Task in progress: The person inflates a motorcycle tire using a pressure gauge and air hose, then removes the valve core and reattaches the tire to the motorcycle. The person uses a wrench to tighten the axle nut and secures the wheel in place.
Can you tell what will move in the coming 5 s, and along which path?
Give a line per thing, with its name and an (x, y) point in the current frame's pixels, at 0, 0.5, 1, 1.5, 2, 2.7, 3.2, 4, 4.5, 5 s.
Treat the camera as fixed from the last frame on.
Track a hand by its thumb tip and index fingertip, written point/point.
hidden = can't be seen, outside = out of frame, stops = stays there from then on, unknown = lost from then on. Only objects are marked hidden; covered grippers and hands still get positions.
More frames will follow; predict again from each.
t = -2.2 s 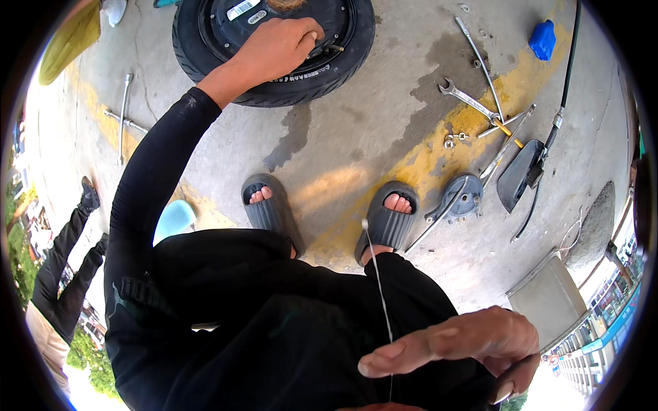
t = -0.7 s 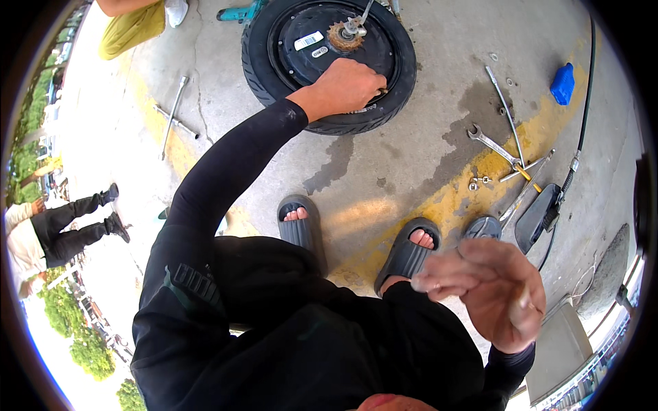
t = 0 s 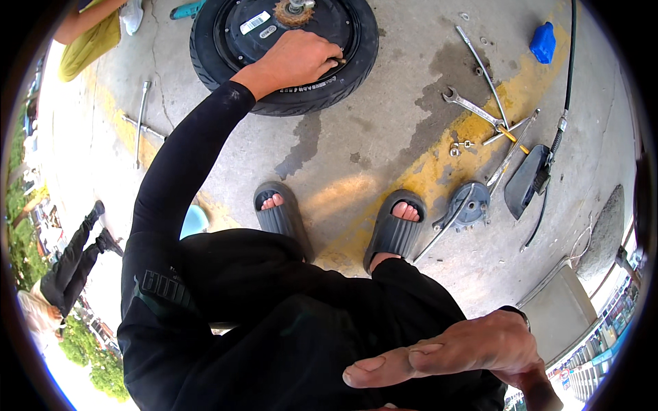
left hand: (332, 62)/(337, 57) (335, 62)/(338, 56) (332, 62)/(335, 56) (332, 62)/(332, 56) (330, 62)/(331, 56) (325, 64)/(320, 55) (320, 63)/(319, 52) (341, 48)/(350, 72) (335, 62)/(340, 52) (336, 64)/(337, 55)
right hand: (543, 406)/(438, 343) (560, 391)/(422, 306) (502, 111)/(382, 99) (404, 55)/(371, 59) (353, 57)/(359, 49) (272, 70)/(334, 41) (267, 89)/(321, 41) (346, 89)/(344, 79) (359, 62)/(361, 55) (349, 64)/(350, 56)

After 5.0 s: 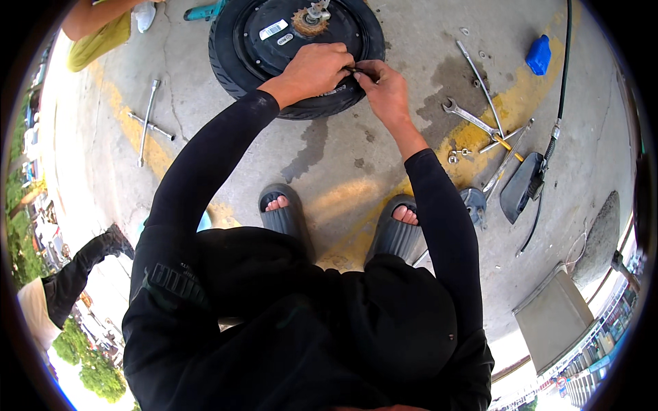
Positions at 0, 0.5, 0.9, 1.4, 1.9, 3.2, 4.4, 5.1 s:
left hand: (346, 73)/(348, 65) (344, 71)/(345, 63) (336, 69)/(338, 62) (331, 67)/(336, 60) (331, 69)/(335, 62) (334, 72)/(337, 64) (226, 45)/(216, 43) outside/(259, 2)
right hand: (357, 74)/(359, 67) (353, 71)/(361, 73) (341, 68)/(347, 72) (340, 66)/(345, 72) (339, 67)/(346, 73) (340, 76)/(354, 75) (439, 224)/(478, 207) (444, 218)/(481, 197)

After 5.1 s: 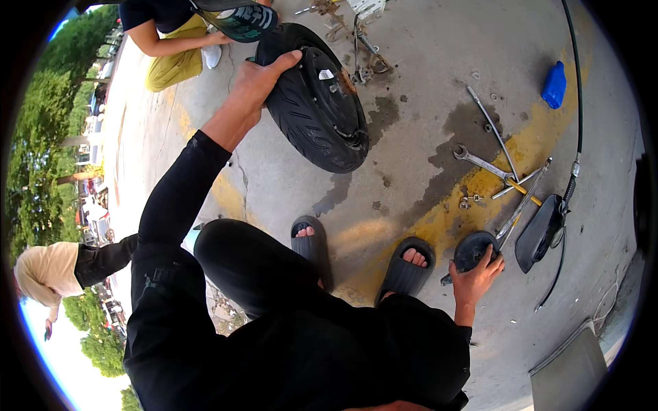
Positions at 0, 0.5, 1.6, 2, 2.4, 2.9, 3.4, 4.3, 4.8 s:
black hub-motor wheel with tire: (314, 98) (348, 87) (304, 89) (347, 87) (331, 92) (292, 108) (295, 113) (316, 104) (340, 97)
round drum brake plate: (476, 253) (441, 41) outside (301, 61) (266, 137) (265, 124) (270, 122) (292, 108) (306, 97)
left hand: (297, 55)/(284, 71) (350, 39)/(316, 47) (306, 38)/(318, 42) (293, 87)/(303, 79) (265, 133)/(262, 123) (263, 119)/(260, 108) (282, 118)/(274, 105) (316, 118)/(299, 93) (332, 113)/(315, 70)
right hand: (457, 263)/(494, 243) (496, 74)/(459, 53) outside outside/(388, 10) (316, 48)/(347, 18) (277, 86)/(275, 53) (280, 85)/(273, 49) (313, 66)/(317, 29) (343, 55)/(351, 19)

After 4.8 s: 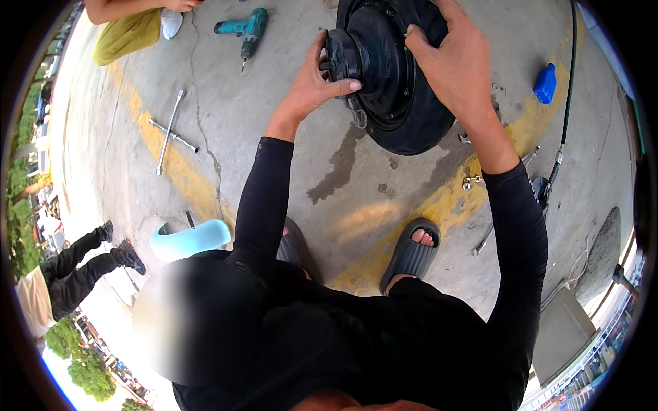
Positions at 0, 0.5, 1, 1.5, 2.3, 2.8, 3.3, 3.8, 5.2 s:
black hub-motor wheel with tire: (399, 72) (394, 68) (384, 90) (405, 98) (382, 50) (383, 51) (390, 42) (387, 58) (373, 58)
round drum brake plate: (341, 64) (344, 62) (331, 67) (356, 66) hidden hidden hidden (335, 59) (335, 59)
small ring-ended axle adjuster: (467, 184) (467, 184) (467, 184) (467, 184) (467, 184) hidden hidden hidden (308, 65)
left hand: (362, 86)/(328, 33) (344, 48)/(343, 55) (334, 72)/(335, 63) (358, 79)/(347, 48) (456, 198)/(456, 171) (452, 191)/(456, 180) (452, 190)/(459, 180) (330, 150)/(333, 141) (301, 67)/(302, 56)
right hand: (418, 27)/outside (401, 15)/outside (374, 4)/outside outside outside outside outside (378, 10)/outside (367, 8)/outside

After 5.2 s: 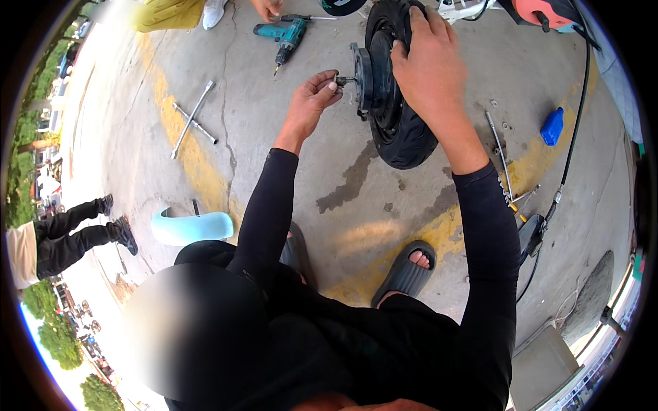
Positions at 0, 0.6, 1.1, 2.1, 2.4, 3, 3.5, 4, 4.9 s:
black hub-motor wheel with tire: (403, 84) (409, 82) (412, 83) (413, 85) (406, 86) (406, 90) (393, 85) (385, 83) (395, 87)
small ring-ended axle adjuster: (340, 81) (350, 79) (352, 78) (359, 77) (360, 77) (354, 81) (323, 76) (333, 80) (339, 78)
left hand: (334, 82)/(335, 72) (349, 81)/(350, 74) (358, 83)/(359, 66) (359, 84)/(365, 68) (368, 83)/(375, 67) (360, 85)/(362, 73) (328, 79)/(327, 65) (334, 82)/(337, 71) (339, 84)/(340, 70)
right hand: (405, 40)/(420, 7) (429, 45)/(445, 17) (441, 50)/(459, 19) (441, 55)/(460, 20) (430, 54)/(452, 19) (405, 54)/(435, 17) (387, 45)/(415, 8) (377, 41)/(402, 3) (397, 47)/(424, 9)

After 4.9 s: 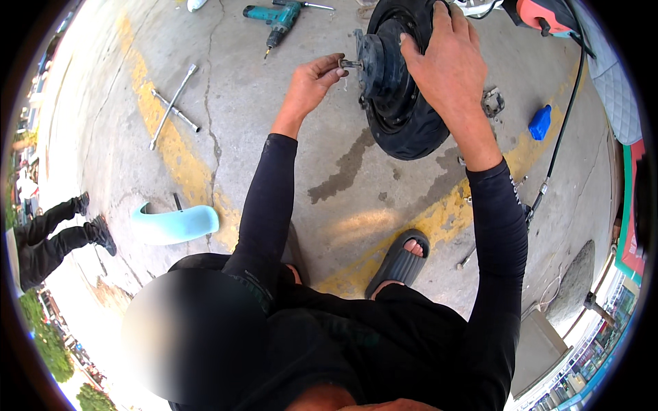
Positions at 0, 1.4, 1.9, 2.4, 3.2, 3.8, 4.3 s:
black hub-motor wheel with tire: (408, 77) (399, 78) (403, 77) (392, 59) (365, 57) (378, 54) (388, 54)
gray metal pedal-like bracket: (492, 102) (492, 102) (492, 102) (492, 102) (493, 101) (513, 117) (513, 117)
small metal axle nut: hidden hidden hidden (489, 116) hidden hidden (414, 75)
left hand: (340, 70)/(340, 56) (354, 74)/(350, 60) (378, 17)/(365, 8) (403, 24)/outside (345, 14)/(318, 8) (367, 18)/(334, 8) (395, 19)/(345, 7)
right hand: (415, 37)/(447, 5) (401, 36)/(434, 1) (416, 22)/(427, 8) (503, 141)/(506, 142) (478, 112)/(485, 106) (485, 106)/(483, 97) (420, 79)/(419, 65)

